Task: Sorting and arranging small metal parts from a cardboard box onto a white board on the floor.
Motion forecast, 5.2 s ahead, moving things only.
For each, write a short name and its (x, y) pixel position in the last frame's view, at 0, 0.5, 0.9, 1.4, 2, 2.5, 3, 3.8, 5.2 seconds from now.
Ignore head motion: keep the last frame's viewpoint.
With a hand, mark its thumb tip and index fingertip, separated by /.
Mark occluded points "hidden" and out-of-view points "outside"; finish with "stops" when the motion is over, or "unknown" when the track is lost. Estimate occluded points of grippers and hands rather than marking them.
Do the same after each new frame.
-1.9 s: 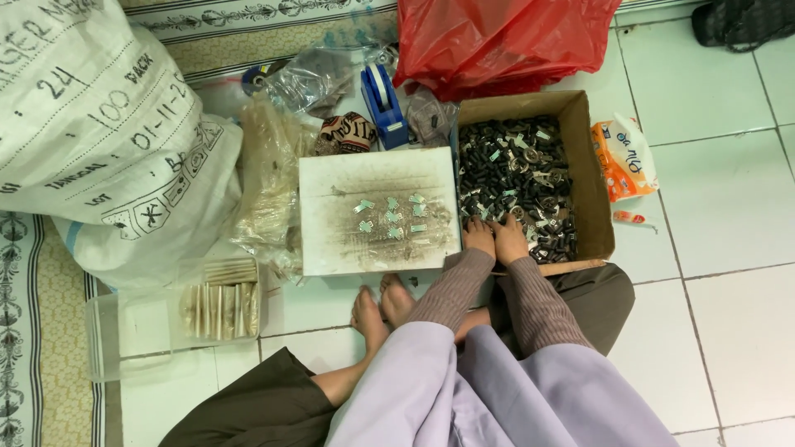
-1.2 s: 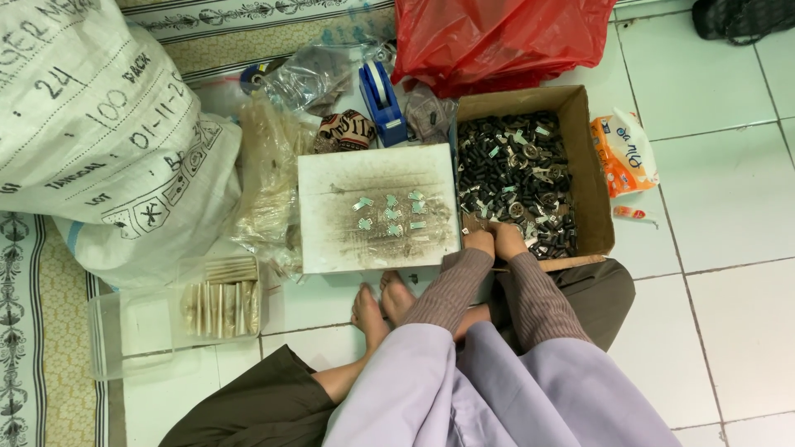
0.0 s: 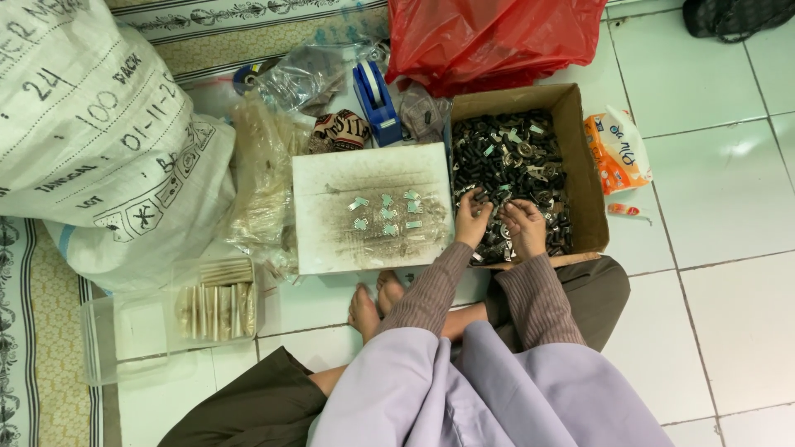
small metal clip with green label: (478, 199) (490, 200) (489, 200) (476, 200) (456, 206) (430, 229) (369, 241) hidden (368, 228)
left hand: (490, 202)/(479, 190) (484, 197)/(488, 196) (484, 196)/(486, 195) (477, 202)/(476, 194) (461, 209)/(459, 203) (430, 239)/(424, 225) (361, 247)/(360, 242) (365, 246)/(358, 237) (360, 236)/(357, 227)
right hand: (508, 204)/(513, 200) (512, 199)/(508, 195) (488, 205)/(491, 199) (474, 221)/(478, 213) (492, 208)/(492, 201) (428, 233)/(428, 226) (391, 247)/(389, 237) (368, 238)/(355, 231) (374, 247)/(364, 233)

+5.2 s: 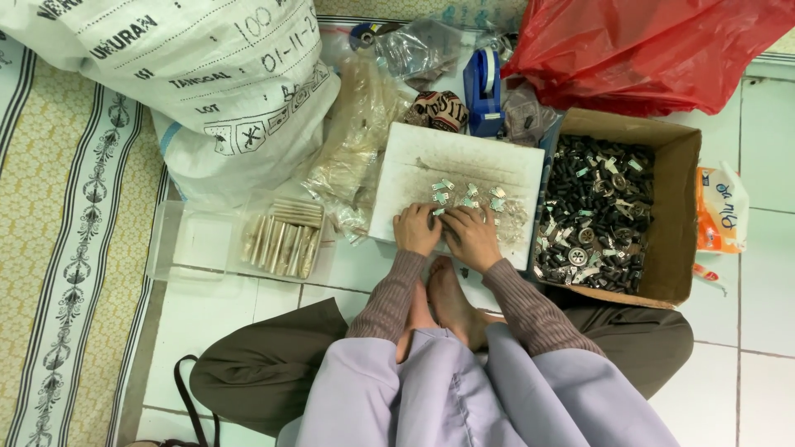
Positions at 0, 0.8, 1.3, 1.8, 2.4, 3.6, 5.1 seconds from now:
small metal clip: hidden hidden hidden hidden hidden (572, 223) (554, 208)
left hand: (436, 217)/(435, 208) (570, 243)/(577, 217) (550, 251)/(550, 236) (555, 250)/(553, 237) (561, 250)/(559, 240) (583, 225)/(562, 215) (548, 217)/(555, 207)
right hand: (447, 232)/(442, 216) (562, 240)/(567, 229) (555, 255)/(552, 237) (549, 260)/(552, 241) (547, 255)/(552, 244) (591, 229)/(589, 219) (547, 237)/(561, 231)

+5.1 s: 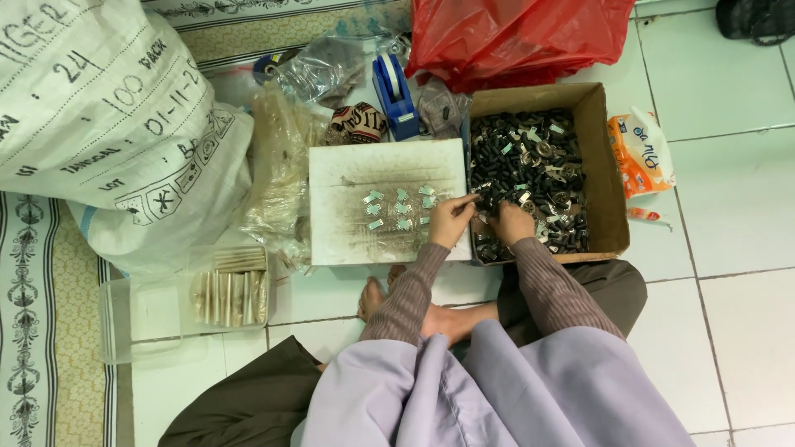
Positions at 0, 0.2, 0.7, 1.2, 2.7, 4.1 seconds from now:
small metal clip: (476, 197) (477, 208) (476, 218) (462, 216) (422, 217) (350, 218)
left hand: (472, 208)/(477, 196) (474, 215)/(478, 205) (470, 222)/(470, 209) (463, 221)/(465, 211) (421, 216)/(422, 209) (352, 217)/(348, 212)
right hand: (489, 222)/(502, 213) (494, 219)/(507, 212) (492, 226)/(499, 221) (492, 212)/(493, 204) (426, 219)/(426, 214) (388, 229)/(388, 207)

